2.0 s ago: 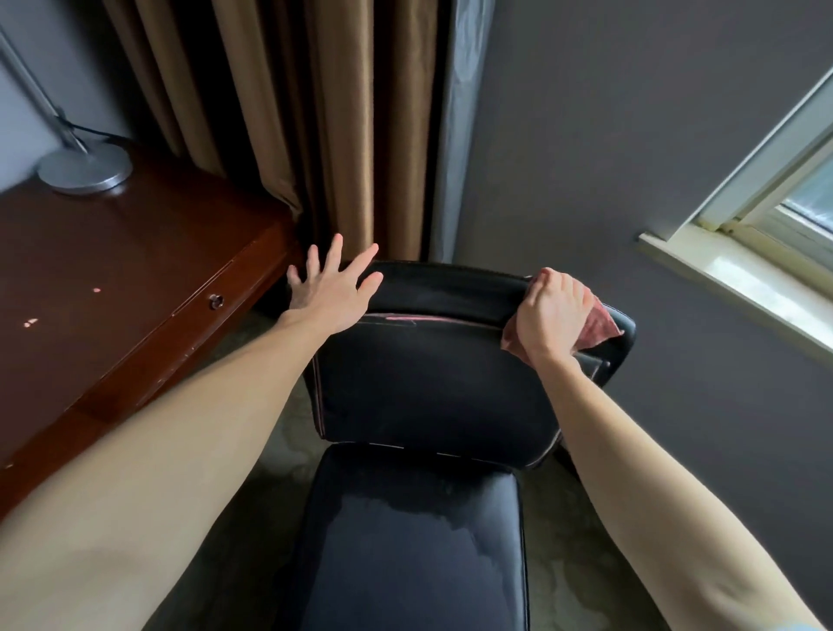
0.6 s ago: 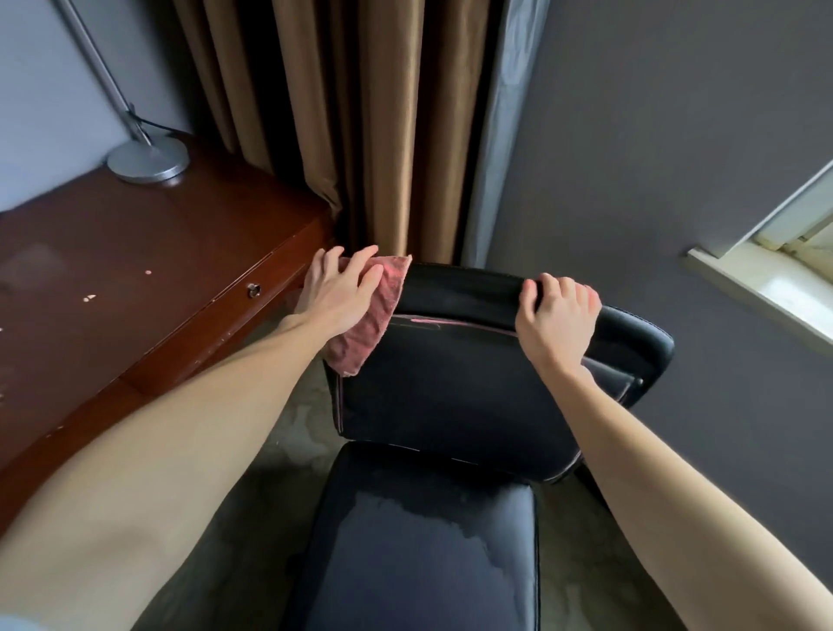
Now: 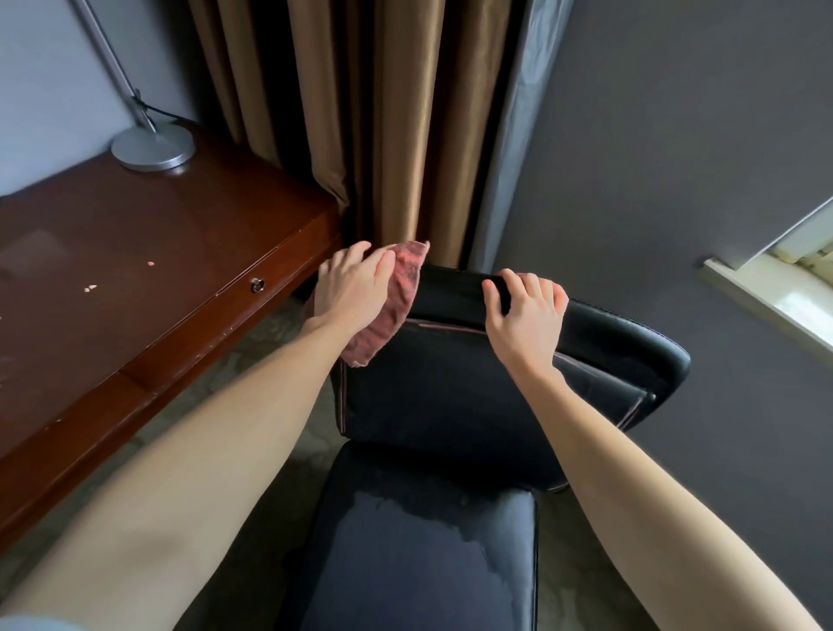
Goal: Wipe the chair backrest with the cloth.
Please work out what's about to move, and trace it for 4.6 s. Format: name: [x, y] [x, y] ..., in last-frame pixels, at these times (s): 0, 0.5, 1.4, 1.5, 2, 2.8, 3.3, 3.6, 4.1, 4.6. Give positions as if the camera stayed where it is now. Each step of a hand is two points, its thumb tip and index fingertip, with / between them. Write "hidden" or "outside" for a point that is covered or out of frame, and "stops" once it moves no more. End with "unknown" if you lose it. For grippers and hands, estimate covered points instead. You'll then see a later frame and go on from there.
pink cleaning cloth: [388, 302] [421, 303] [450, 304] [427, 302] [515, 324] [586, 343] [569, 333] [555, 324] [491, 309] [517, 339]
black leather swivel chair: [458, 423] [461, 430] [445, 436] [442, 431] [463, 428] [474, 433] [464, 429] [448, 426] [399, 416] [405, 426]
left hand: [386, 254]/[387, 246] [436, 279]/[425, 227] [338, 298]/[328, 246] [327, 294]/[319, 245] [433, 277]/[443, 238] [484, 265]/[472, 241] [451, 263]/[439, 244] [436, 261]/[425, 244] [438, 268]/[426, 239] [450, 270]/[435, 247]
right hand: [493, 282]/[502, 281] [512, 264]/[511, 240] [399, 268]/[412, 252] [370, 267]/[385, 254] [521, 284]/[518, 275] [607, 305]/[598, 290] [578, 293]/[568, 303] [549, 281]/[538, 292] [483, 279]/[515, 258] [512, 321]/[561, 334]

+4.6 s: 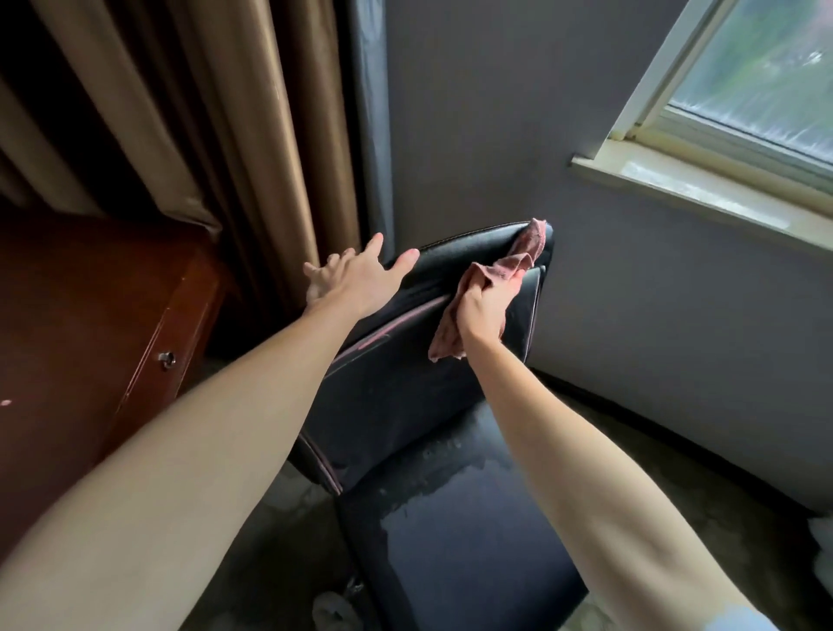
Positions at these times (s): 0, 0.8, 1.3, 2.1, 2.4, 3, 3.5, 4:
pink cleaning cloth: [484, 286] [502, 317] [523, 313] [499, 316] [537, 310] [479, 324] [452, 325] [544, 311]
black leather swivel chair: [429, 410] [435, 401] [456, 395] [460, 398] [460, 394] [460, 400] [458, 395] [468, 390]
left hand: [412, 250]/[375, 234] [437, 239]/[399, 227] [445, 242]/[405, 220] [445, 239]/[401, 223] [446, 240]/[404, 225] [449, 238]/[404, 227] [446, 237]/[403, 225] [451, 236]/[410, 231]
right hand: [477, 272]/[516, 266] [513, 280]/[504, 274] [544, 270]/[536, 271] [518, 267]/[512, 277] [573, 265]/[565, 274] [503, 275]/[497, 284] [476, 279]/[471, 288] [583, 262]/[566, 279]

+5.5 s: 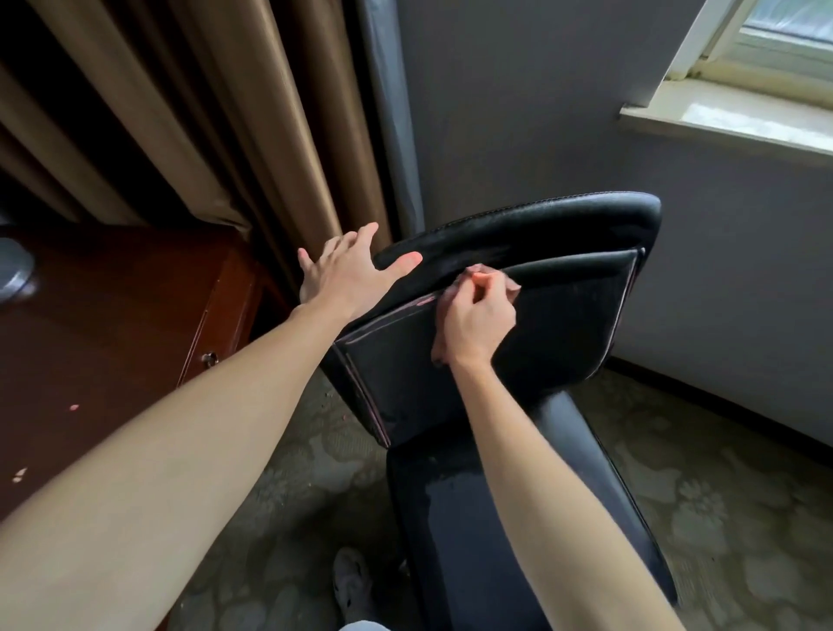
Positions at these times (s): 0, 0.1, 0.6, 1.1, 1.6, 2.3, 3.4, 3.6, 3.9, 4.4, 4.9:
pink cleaning cloth: [449, 315] [411, 333] [481, 299] [494, 295] [434, 340] [382, 363] [332, 386] [404, 356] [355, 377] [420, 337] [399, 349]
black leather swivel chair: [488, 390] [492, 394] [485, 396] [488, 399] [488, 404] [484, 409] [473, 407] [478, 408] [473, 404] [474, 403] [449, 418]
left hand: [414, 251]/[372, 222] [411, 253]/[369, 223] [414, 254]/[371, 222] [414, 259]/[368, 231] [413, 261]/[367, 236] [390, 256]/[364, 232] [379, 267]/[352, 247] [382, 270]/[354, 247] [374, 269]/[349, 246] [377, 267]/[351, 244] [343, 305]/[338, 266]
right hand: [472, 282]/[467, 280] [430, 297]/[424, 293] [503, 271]/[496, 271] [523, 267]/[514, 267] [444, 288]/[439, 297] [414, 303]/[407, 308] [342, 340]/[341, 340] [424, 304]/[421, 303] [369, 325]/[365, 328] [443, 291]/[437, 293] [418, 307]/[416, 303]

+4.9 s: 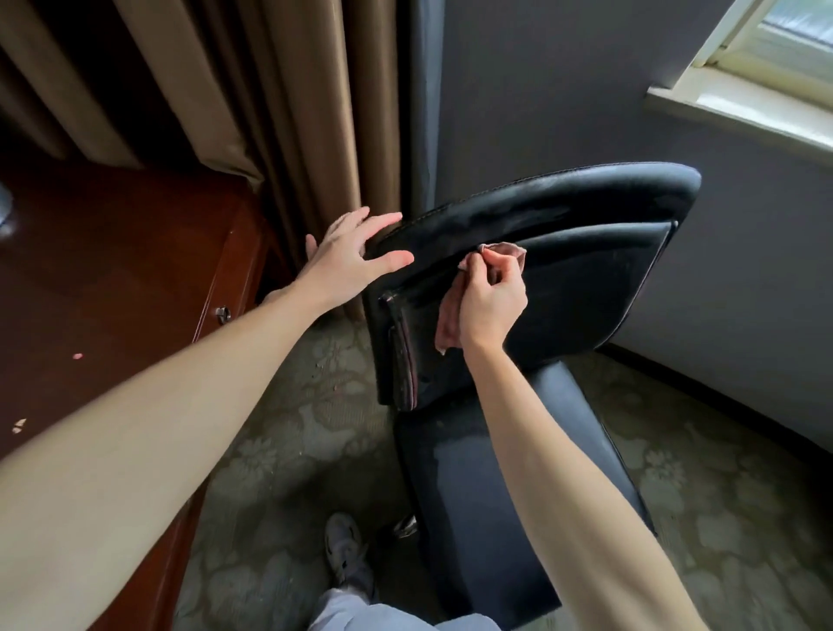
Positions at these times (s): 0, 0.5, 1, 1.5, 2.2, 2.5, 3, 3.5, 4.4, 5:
pink cleaning cloth: [456, 299] [432, 323] [380, 374] [401, 359] [402, 359] [415, 372] [415, 369] [419, 392] [404, 394] [404, 405]
black leather swivel chair: [508, 364] [495, 369] [479, 395] [471, 416] [458, 421] [461, 423] [467, 433] [470, 422] stops
left hand: [408, 251]/[398, 213] [405, 263]/[405, 218] [379, 293]/[373, 240] [353, 308]/[345, 266] [364, 356]/[350, 286] [376, 363]/[349, 288] [397, 350]/[349, 290] [398, 347]/[364, 300] [398, 371]/[362, 306] [397, 356]/[343, 303]
right hand: [479, 258]/[476, 255] [452, 271]/[449, 275] [394, 316]/[392, 319] [400, 317]/[403, 303] [377, 329]/[371, 322] [393, 343]/[390, 336] [412, 356]/[411, 328] [427, 372]/[440, 353] [400, 367]/[401, 360] [404, 374]/[404, 368]

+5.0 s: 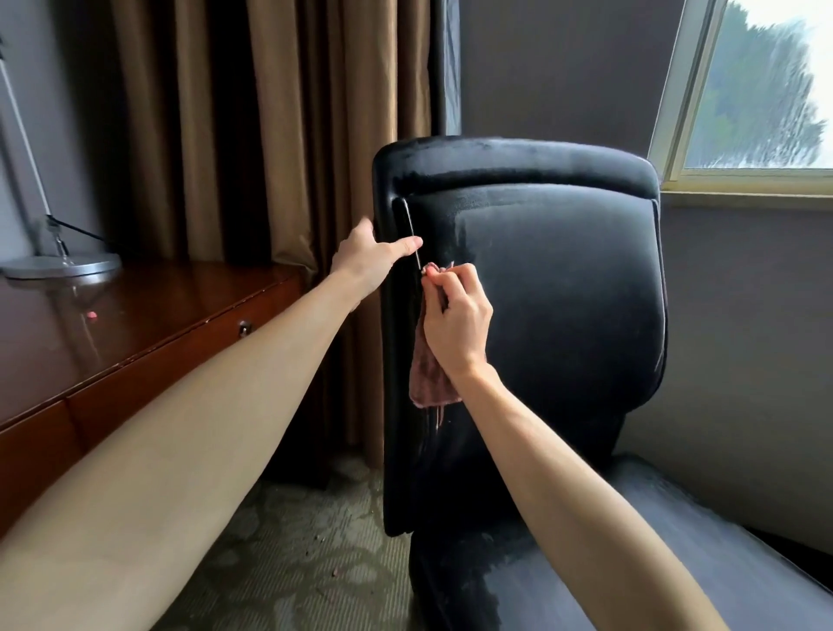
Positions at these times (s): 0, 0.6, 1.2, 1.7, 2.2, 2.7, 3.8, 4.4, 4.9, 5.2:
pink cleaning cloth: [431, 347] [419, 395] [416, 450] [419, 441] [424, 368] [416, 327] [382, 258] [366, 224] [372, 239] [371, 290]
black leather swivel chair: [527, 410] [528, 426] [522, 440] [522, 434] [519, 425] [511, 413] [490, 411] [496, 407] [502, 397] [499, 399]
left hand: [425, 235]/[374, 219] [415, 248]/[354, 222] [417, 258]/[354, 226] [419, 257]/[351, 226] [420, 256]/[357, 225] [391, 217]/[371, 226] [395, 227]/[387, 177] [363, 166]/[361, 165] [376, 199]/[370, 189] [375, 253]/[375, 238]
right hand: [432, 274]/[432, 274] [435, 337]/[432, 316] [440, 396]/[438, 390] [436, 387]/[435, 384] [443, 297]/[442, 290] [408, 262]/[404, 249] [431, 178]/[405, 185] [426, 224]/[430, 190] [428, 231]/[434, 191] [415, 251]/[429, 206]

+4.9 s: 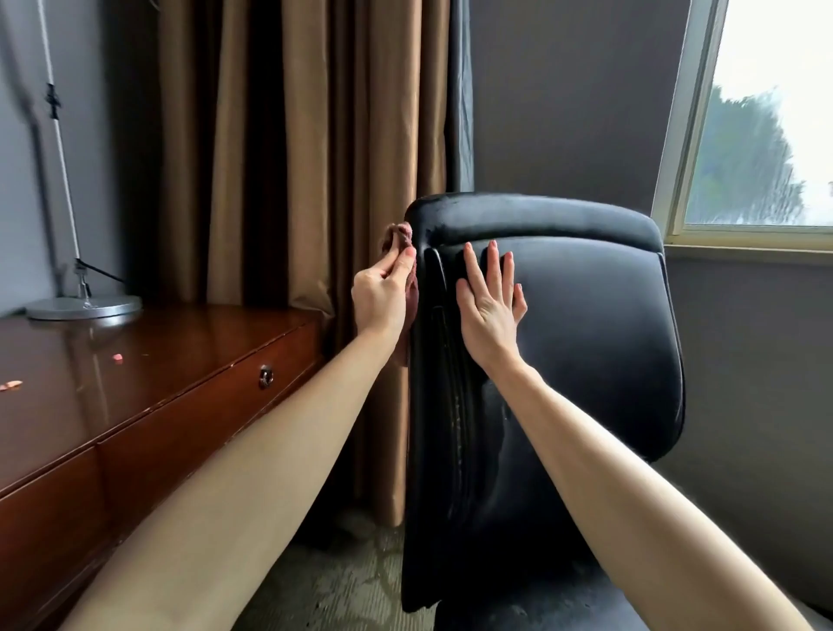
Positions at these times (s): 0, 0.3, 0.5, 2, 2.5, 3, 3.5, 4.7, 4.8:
pink cleaning cloth: [407, 289] [406, 338] [404, 307] [408, 332] [394, 446] [391, 409] [391, 492] [397, 387] [399, 433]
black leather swivel chair: [547, 449] [545, 451] [545, 452] [544, 464] [534, 487] [539, 496] [549, 503] [549, 487] [550, 489]
left hand: [415, 251]/[407, 242] [411, 302]/[410, 288] [411, 264]/[415, 256] [416, 307]/[416, 294] [400, 419]/[404, 403] [399, 379]/[398, 365] [401, 444]/[396, 425] [404, 363]/[402, 353] [403, 401]/[402, 392]
right hand: [462, 281]/[467, 244] [450, 301]/[463, 258] [449, 328]/[461, 282] [439, 388]/[487, 313] [428, 398]/[477, 322] [427, 439]/[500, 372] [430, 435]/[497, 369] [435, 429]/[496, 370] [434, 430]/[496, 370]

